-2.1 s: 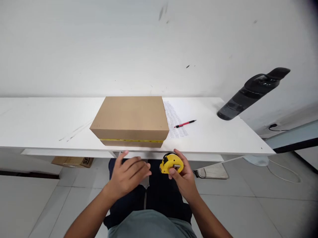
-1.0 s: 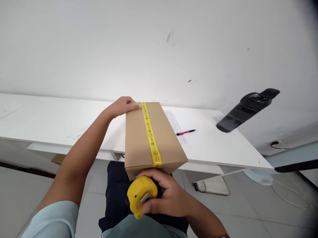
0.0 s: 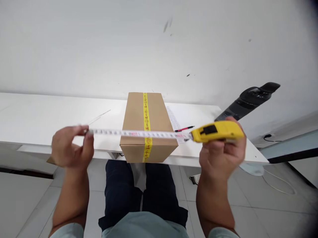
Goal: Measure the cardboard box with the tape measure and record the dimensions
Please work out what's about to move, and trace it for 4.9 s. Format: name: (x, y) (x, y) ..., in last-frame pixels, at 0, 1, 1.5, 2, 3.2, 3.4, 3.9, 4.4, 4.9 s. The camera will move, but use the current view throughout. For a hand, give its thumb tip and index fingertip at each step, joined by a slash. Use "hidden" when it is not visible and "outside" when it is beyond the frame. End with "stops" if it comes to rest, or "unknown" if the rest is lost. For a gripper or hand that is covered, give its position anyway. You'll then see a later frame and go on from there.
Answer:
yellow tape measure: (217, 132) (185, 120) (223, 156) (163, 195) (141, 97) stops
red and black pen: (184, 129) (184, 129) (184, 129) (184, 129) (197, 131) (202, 134) (193, 134) stops
right hand: (210, 143)/(220, 122) (184, 123)/(186, 111) (212, 164)/(202, 140) outside/(163, 179) (190, 126)/(192, 126) (186, 125)/(186, 129) (176, 130)/(180, 139) stops

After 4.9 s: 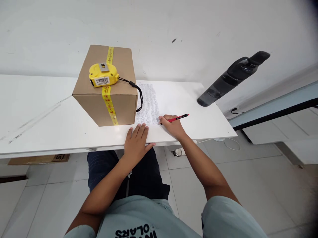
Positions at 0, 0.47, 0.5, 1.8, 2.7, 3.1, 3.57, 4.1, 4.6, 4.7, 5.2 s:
yellow tape measure: (103, 75) (103, 75) (103, 75) (103, 75) (103, 75) (103, 75) (103, 75) (110, 76) (131, 130) (138, 143) (173, 75)
red and black pen: (176, 118) (175, 118) (175, 119) (179, 119) (191, 164) (162, 142) (173, 123) (162, 109) hidden hidden hidden
white sheet of paper with handwriting: (156, 105) (156, 105) (156, 105) (156, 105) (160, 133) (159, 156) (160, 143) (156, 156) stops
left hand: (153, 142)/(148, 127) (153, 142)/(148, 127) (153, 142)/(148, 127) (154, 143)/(147, 128) (135, 151)/(144, 143) (136, 180)/(143, 169) (115, 169)/(115, 147) (105, 88)/(103, 69) (114, 142)/(119, 126) (108, 155)/(119, 147) (15, 88)/(24, 83)
right hand: (159, 117)/(161, 125) (159, 117)/(161, 125) (159, 117)/(161, 125) (163, 115)/(162, 122) (175, 147)/(172, 141) (158, 131)/(153, 126) (174, 117)/(168, 112) (169, 110)/(165, 103) (122, 134)/(122, 113) (127, 172)/(128, 128) (171, 76)/(178, 57)

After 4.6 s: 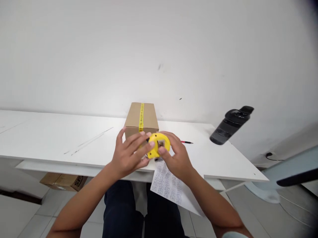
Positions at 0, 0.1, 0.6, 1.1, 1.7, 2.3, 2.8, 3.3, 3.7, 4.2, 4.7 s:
brown cardboard box with yellow tape: (142, 121) (142, 121) (142, 121) (142, 121) (142, 121) (142, 121) (139, 125) (145, 140) stops
yellow tape measure: (158, 145) (163, 150) (182, 117) (165, 120) (166, 119) (176, 155) (179, 148) (206, 134) (188, 140) (191, 126) (171, 168)
left hand: (147, 152)/(152, 142) (144, 158)/(152, 152) (107, 121)/(110, 118) (125, 130)/(126, 123) (121, 130)/(125, 126) (163, 160)/(166, 153) (151, 133)/(149, 128) (112, 141)/(120, 130) (124, 140)/(121, 127) (134, 153)/(125, 139) (124, 172)/(124, 175)
right hand: (156, 143)/(154, 135) (159, 156)/(159, 140) (180, 118)/(185, 108) (165, 121)/(168, 112) (166, 121)/(167, 111) (176, 156)/(174, 149) (179, 147)/(179, 148) (202, 134)/(207, 131) (189, 135)/(188, 140) (193, 128)/(190, 126) (172, 177)/(173, 154)

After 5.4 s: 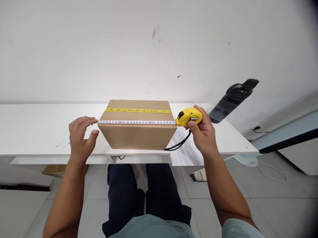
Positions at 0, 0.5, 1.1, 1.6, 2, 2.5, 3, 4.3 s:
brown cardboard box with yellow tape: (138, 124) (138, 124) (138, 124) (132, 125) (135, 132) (132, 129) stops
yellow tape measure: (189, 117) (197, 117) (172, 155) (161, 170) (127, 179) (152, 165) (174, 144) (161, 109)
left hand: (97, 129)/(96, 121) (91, 130)/(91, 126) (139, 165)/(134, 158) (101, 127)/(92, 122) (118, 112)/(112, 109) unknown
right hand: (188, 121)/(192, 106) (197, 122)/(202, 108) (171, 160)/(178, 135) (160, 178)/(156, 144) (122, 190)/(139, 148) (155, 176)/(150, 146) (173, 151)/(178, 125) (163, 112)/(169, 99)

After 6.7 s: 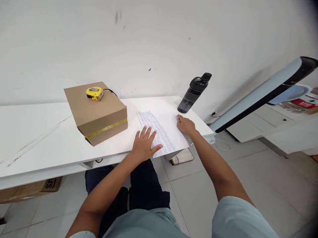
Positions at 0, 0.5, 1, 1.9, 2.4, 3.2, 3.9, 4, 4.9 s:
red and black pen: (179, 119) (165, 131) (161, 127) (139, 132) (140, 130) (141, 131) (141, 129) stops
white sheet of paper with handwriting: (163, 132) (146, 150) (144, 154) (138, 163) stops
left hand: (160, 148)/(155, 134) (135, 172)/(134, 158) (141, 138)/(139, 128) (131, 154)/(125, 143) stops
right hand: (174, 119)/(175, 118) (160, 134)/(163, 129) (157, 124)/(156, 123) (127, 133)/(136, 138) (129, 133)/(137, 139) (128, 132)/(138, 137) (131, 131)/(139, 136) stops

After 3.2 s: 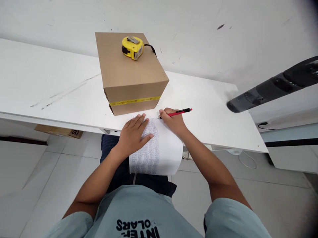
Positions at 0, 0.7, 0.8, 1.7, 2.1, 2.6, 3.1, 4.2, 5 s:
yellow tape measure: (133, 47) (133, 47) (133, 47) (133, 47) (133, 47) (133, 47) (143, 54) (167, 89) (176, 67)
red and black pen: (176, 113) (177, 111) (177, 111) (178, 111) (198, 123) (189, 113) (206, 110) stops
white sheet of paper with handwriting: (157, 146) (157, 146) (157, 146) (157, 146) (172, 149) (194, 139) stops
left hand: (152, 135)/(148, 120) (152, 135)/(148, 120) (152, 135)/(148, 120) (151, 135)/(148, 120) (174, 129)/(170, 115) (170, 90)/(168, 71) (145, 68)/(142, 55) (101, 114)/(106, 116) (99, 96)/(104, 86)
right hand: (158, 109)/(167, 120) (160, 109)/(168, 118) (160, 109)/(167, 118) (162, 108)/(168, 118) (182, 113)/(181, 114) (200, 113)/(203, 106) (188, 103)/(186, 88) (165, 93)/(173, 62) (177, 71)/(181, 55)

